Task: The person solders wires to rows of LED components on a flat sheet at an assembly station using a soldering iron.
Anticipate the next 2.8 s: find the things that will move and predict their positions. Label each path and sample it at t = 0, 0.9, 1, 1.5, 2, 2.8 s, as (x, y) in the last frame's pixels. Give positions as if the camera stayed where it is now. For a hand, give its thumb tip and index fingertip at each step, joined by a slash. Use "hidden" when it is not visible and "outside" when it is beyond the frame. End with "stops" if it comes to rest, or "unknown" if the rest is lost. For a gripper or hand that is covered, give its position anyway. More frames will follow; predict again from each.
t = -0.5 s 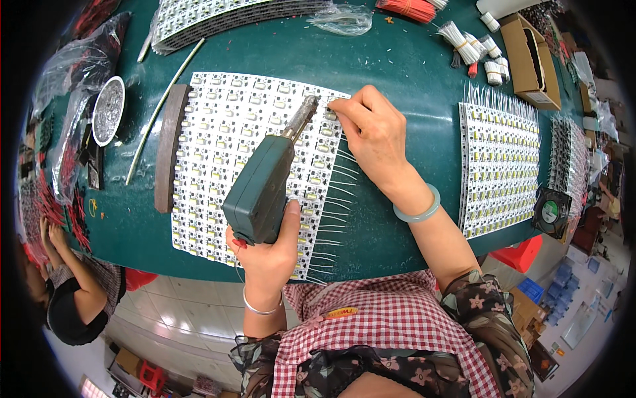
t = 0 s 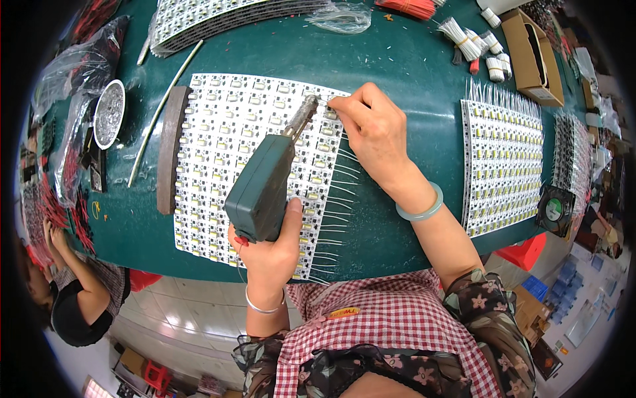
dark green soldering gun: (263, 181) (257, 195) (258, 194) (262, 193) (258, 194) (262, 199)
left hand: (297, 204)/(283, 195) (290, 214)/(271, 199) (291, 216)/(273, 201) stops

